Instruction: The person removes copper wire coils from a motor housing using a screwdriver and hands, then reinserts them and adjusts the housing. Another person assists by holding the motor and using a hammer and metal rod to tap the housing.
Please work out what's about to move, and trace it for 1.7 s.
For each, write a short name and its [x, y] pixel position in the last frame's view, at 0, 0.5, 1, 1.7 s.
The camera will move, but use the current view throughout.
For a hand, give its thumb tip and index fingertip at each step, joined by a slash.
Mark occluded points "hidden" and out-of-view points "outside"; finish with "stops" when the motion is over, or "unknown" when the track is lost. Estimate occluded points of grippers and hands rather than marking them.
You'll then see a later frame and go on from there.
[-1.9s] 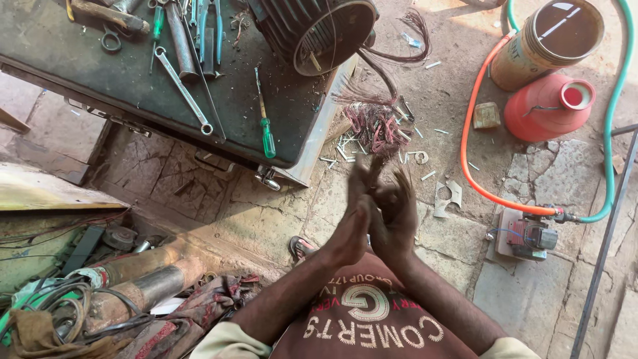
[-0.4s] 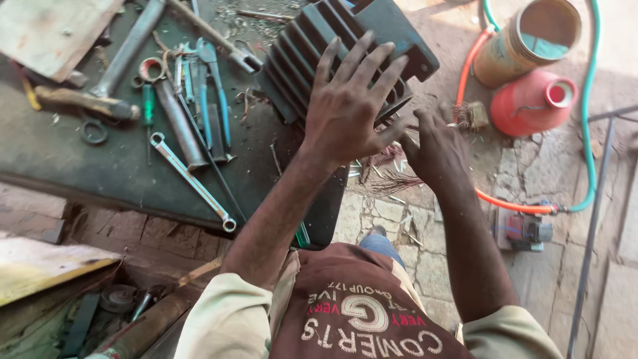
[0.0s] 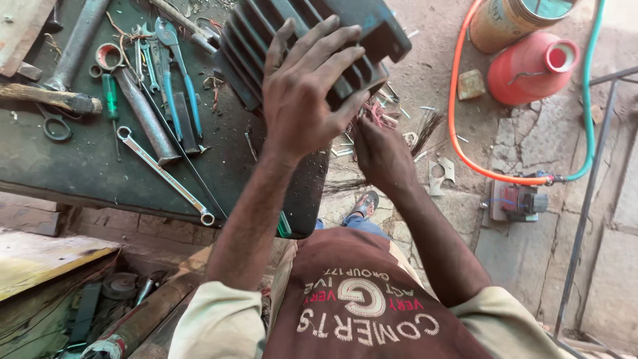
dark finned motor housing: [309, 50] [317, 71] [324, 90] [333, 81]
looped copper wire coil: [404, 140] [416, 113] [420, 119] [420, 119]
left hand: [362, 95]/[357, 54] [329, 111]/[344, 57] [292, 107]/[326, 64] [389, 69]/[377, 33]
right hand: [356, 135]/[355, 129] [385, 112]/[377, 112] [362, 163]/[359, 139] [350, 223]/[340, 201]

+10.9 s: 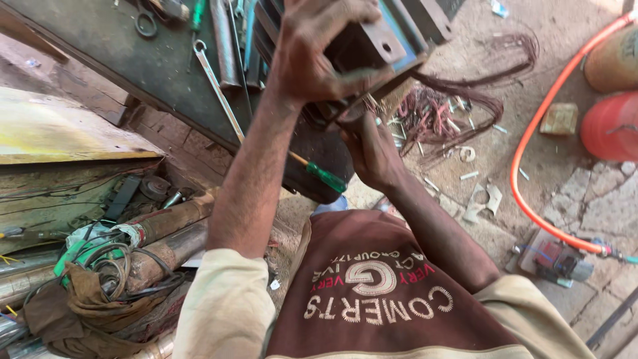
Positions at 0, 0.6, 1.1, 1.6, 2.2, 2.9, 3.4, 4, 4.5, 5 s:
dark finned motor housing: [354, 55] hidden hidden [392, 109] [312, 82] stops
bundle of copper wire strands: hidden [348, 105] [442, 201] [567, 251] [390, 202] [301, 175] [346, 204] [354, 194] [343, 189] [373, 181]
right hand: [345, 131]/[351, 123] [345, 120]/[352, 120] [480, 217]/[466, 228] [622, 251]/[590, 276] [487, 205]/[456, 226] [340, 215]/[342, 216] [404, 150]/[396, 148] [425, 134]/[428, 112] [362, 176]/[340, 162] [386, 181]/[373, 177]

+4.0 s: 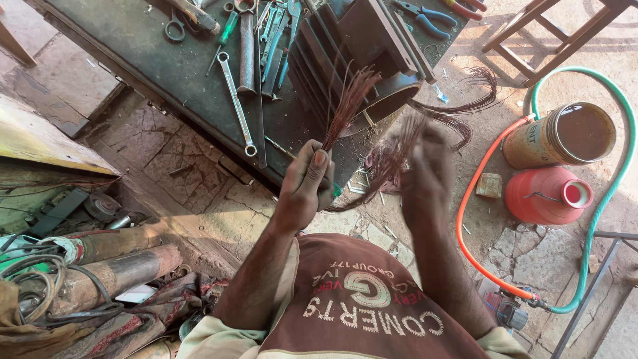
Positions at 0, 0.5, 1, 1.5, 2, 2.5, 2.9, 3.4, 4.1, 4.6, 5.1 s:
bundle of copper wire strands: [359, 189] [355, 176] [375, 183] [382, 174] [383, 181] [385, 189] [378, 195] [381, 189] [383, 184] [388, 192] [386, 198]
left hand: [319, 156]/[327, 171] [349, 184]/[346, 185] [358, 200]/[365, 179] [364, 199]/[373, 175] [356, 196]/[361, 188] [354, 195]/[366, 190] [364, 198]/[366, 187] [365, 190]/[366, 187] [362, 190]/[377, 177] [372, 198]/[369, 192] [368, 199]/[373, 190]
right hand: [420, 150]/[423, 134] [373, 168]/[362, 144] [387, 183]/[378, 175] [389, 165]/[388, 177] [391, 187]/[404, 164] [392, 207]/[392, 154] [385, 196]/[384, 185] [401, 181]/[405, 166] [392, 187]/[388, 170] [395, 179]/[410, 172] [391, 207]/[384, 203]

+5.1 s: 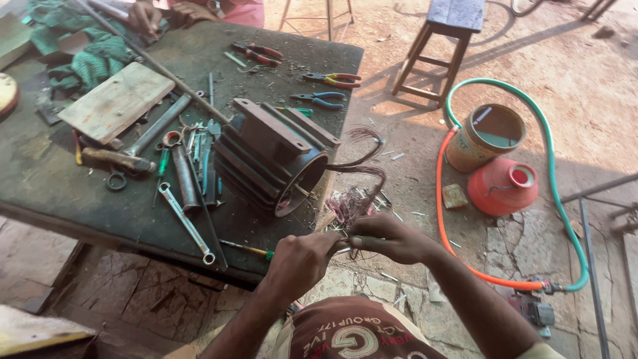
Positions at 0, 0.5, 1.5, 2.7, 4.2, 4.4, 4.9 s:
bundle of copper wire strands: [349, 239] [345, 237] [344, 246] [345, 247] [380, 220] [379, 212] [388, 215]
left hand: [334, 246]/[336, 237] [333, 247]/[337, 236] [332, 258]/[334, 244] [332, 258]/[333, 246] [352, 250]/[363, 253] [351, 246]/[363, 249] [359, 243]/[376, 240]
right hand: [355, 246]/[349, 244] [355, 230]/[354, 236] [355, 248]/[348, 234] [355, 246]/[349, 231] [388, 222]/[371, 219] [408, 217]/[396, 233] [401, 216]/[389, 212]

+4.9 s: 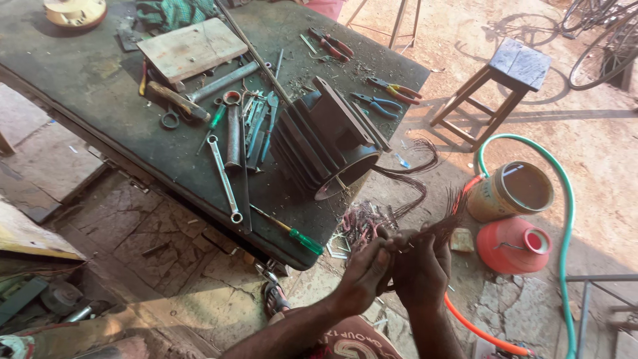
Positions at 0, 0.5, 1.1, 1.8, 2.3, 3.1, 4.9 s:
dark finned motor housing: [326, 140] [326, 140] [326, 140] [326, 140] [339, 145] [324, 147] hidden
long green-handled flat screwdriver: [291, 231] [291, 231] [291, 231] [291, 231] [306, 247] [334, 280] [342, 242]
looped copper wire coil: [411, 175] [411, 175] [411, 175] [411, 175] [411, 175] [398, 207] [373, 216]
bundle of copper wire strands: [419, 234] [578, 265] [384, 233] hidden hidden hidden hidden
left hand: [387, 250]/[401, 253] [317, 221]/[315, 210] [264, 231]/[267, 226] [309, 156]/[307, 148] [392, 138]/[383, 127] [317, 167]/[322, 164] unknown
right hand: [435, 238]/[425, 230] [605, 260]/[591, 241] [438, 292]/[436, 291] [319, 275]/[319, 253] [308, 261]/[316, 251] [330, 289]/[340, 279] [340, 245]/[348, 256]

